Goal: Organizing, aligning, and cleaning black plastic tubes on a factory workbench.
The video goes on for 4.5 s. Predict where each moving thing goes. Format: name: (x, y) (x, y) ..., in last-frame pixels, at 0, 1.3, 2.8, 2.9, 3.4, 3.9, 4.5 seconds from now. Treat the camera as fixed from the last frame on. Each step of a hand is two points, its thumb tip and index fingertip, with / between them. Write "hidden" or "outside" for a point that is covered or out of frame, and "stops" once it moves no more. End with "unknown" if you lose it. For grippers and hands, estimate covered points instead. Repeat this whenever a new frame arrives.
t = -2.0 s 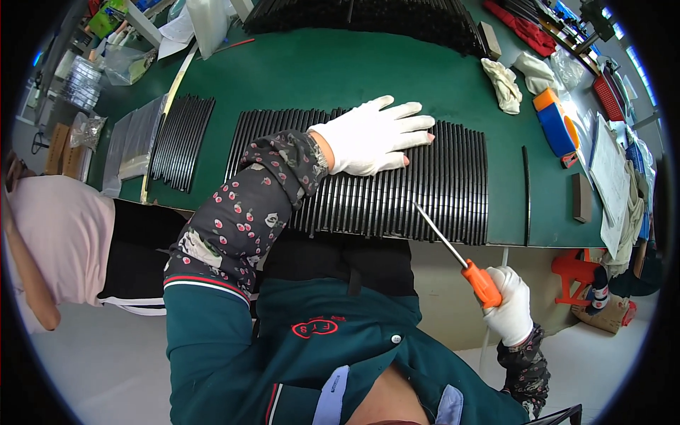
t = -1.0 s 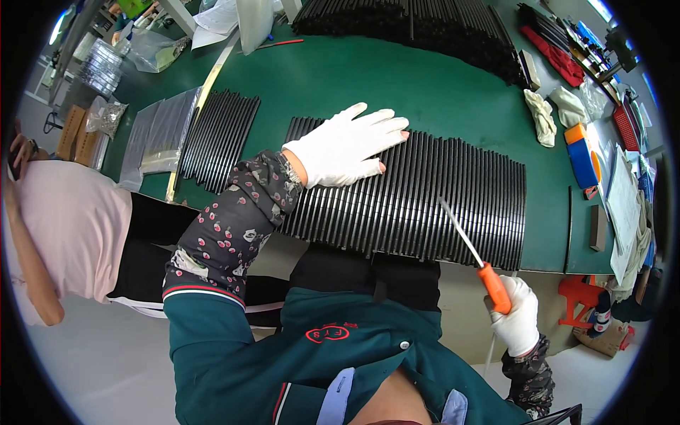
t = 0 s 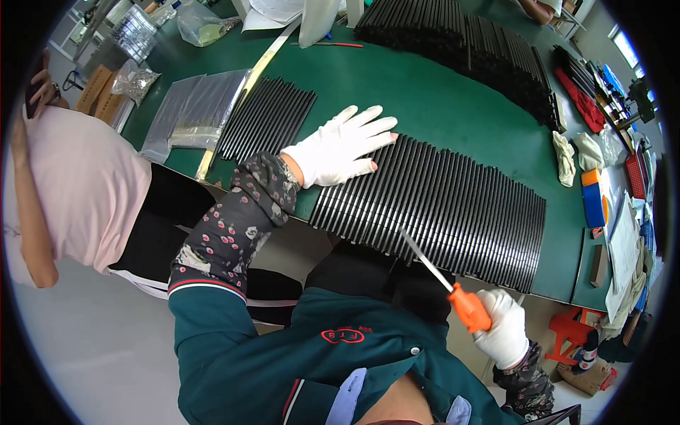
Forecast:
orange air blow gun: (466, 305) (522, 281) hidden hidden hidden hidden hidden
single black plastic tube: (579, 266) (579, 266) (579, 266) (579, 266) (579, 266) (570, 257) (540, 251)
row of black plastic tubes: (436, 210) (459, 211) (459, 211) (459, 211) (459, 211) (459, 211) (448, 217)
left hand: (374, 167)/(392, 134) (307, 114)/(341, 92) (292, 121)/(330, 94) unknown
right hand: (472, 323)/(475, 303) (518, 266)/(517, 262) (512, 223)/(514, 218) (514, 230)/(517, 224) (526, 291)/(536, 289) (561, 280)/(566, 276) (519, 286)/(534, 266)

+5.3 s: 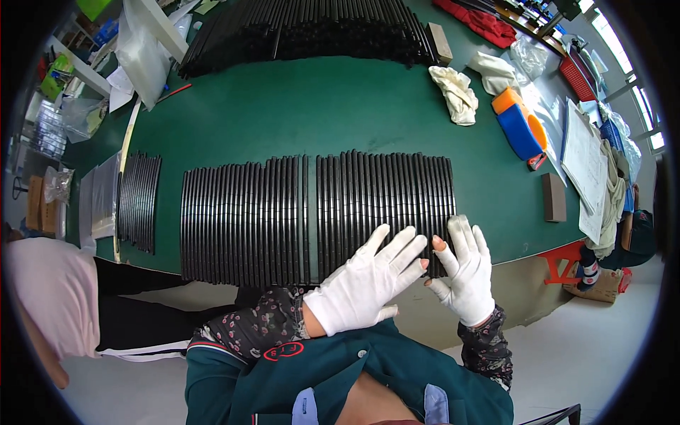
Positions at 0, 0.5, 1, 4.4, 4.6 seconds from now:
row of black plastic tubes: (321, 218) (320, 212) (321, 212) (312, 179) (317, 183)

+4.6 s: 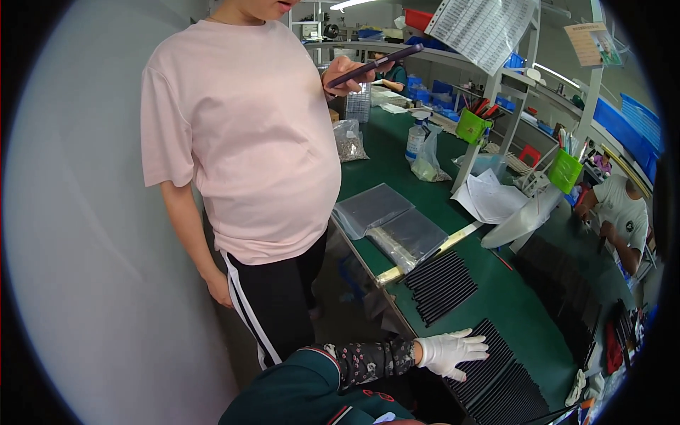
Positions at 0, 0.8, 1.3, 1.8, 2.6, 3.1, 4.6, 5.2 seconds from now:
row of black plastic tubes: (497, 382) (497, 380) (497, 381) (498, 382) (496, 383) (495, 384) (492, 393) (487, 395)

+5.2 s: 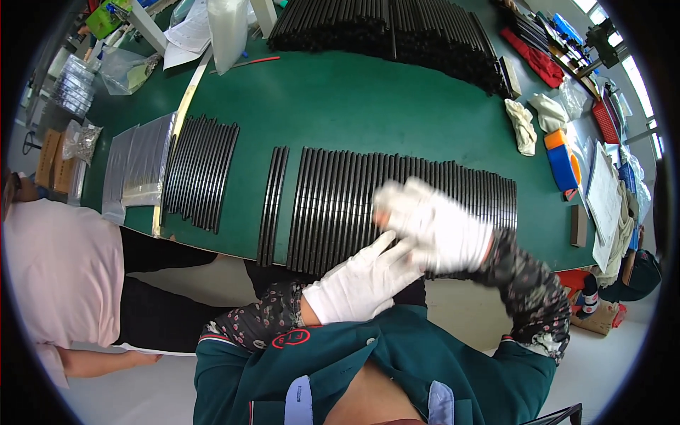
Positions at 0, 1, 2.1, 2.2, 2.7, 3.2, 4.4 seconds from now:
left hand: (394, 304)/(419, 267) (390, 314)/(422, 273) (331, 296)/(347, 261) (331, 297)/(349, 259) (328, 301)/(344, 265) (326, 293)/(345, 261) (326, 194)/(340, 165)
right hand: (406, 257)/(386, 206) (425, 234)/(415, 173) (345, 179)/(330, 131) (337, 152)/(332, 105) (324, 229)/(298, 188) (372, 203)/(362, 152) (345, 297)/(313, 259)

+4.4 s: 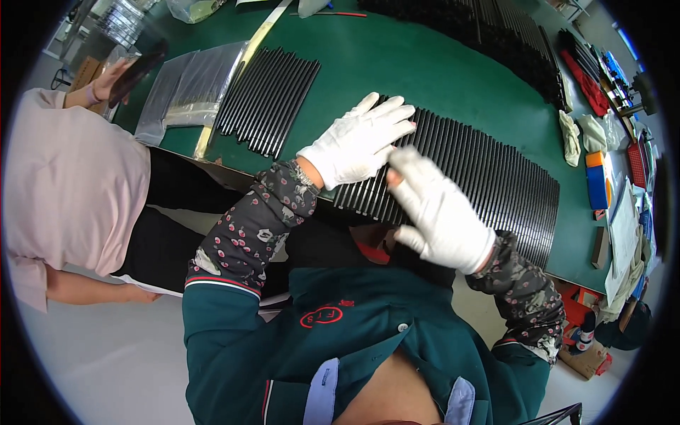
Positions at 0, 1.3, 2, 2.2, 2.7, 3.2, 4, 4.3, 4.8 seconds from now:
left hand: (390, 152)/(409, 127) (388, 161)/(407, 126) (387, 156)/(410, 124) (390, 148)/(412, 118) (393, 143)/(412, 114) (390, 141)/(412, 111) (418, 173)/(444, 142) stops
right hand: (394, 257)/(377, 206) (376, 293)/(350, 250) (360, 300)/(326, 254) (366, 298)/(335, 258) (348, 270)/(321, 221) (371, 272)/(346, 220) (400, 302)/(370, 268) (395, 300)/(368, 265) (404, 293)/(384, 250)

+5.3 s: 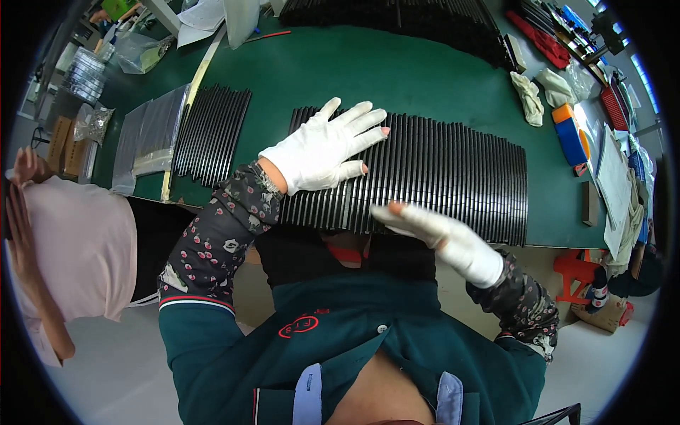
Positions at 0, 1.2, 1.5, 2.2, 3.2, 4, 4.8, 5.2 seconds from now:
left hand: (359, 169)/(386, 130) (377, 173)/(404, 143) (377, 170)/(402, 141) (396, 189)/(427, 150) (424, 263)/(454, 216) (426, 249)/(452, 216) (429, 248)/(451, 216) (428, 256)/(452, 216)
right hand: (440, 258)/(384, 213) (384, 308)/(350, 264) (373, 304)/(339, 261) (457, 273)/(458, 244) (528, 179)/(531, 162) unknown

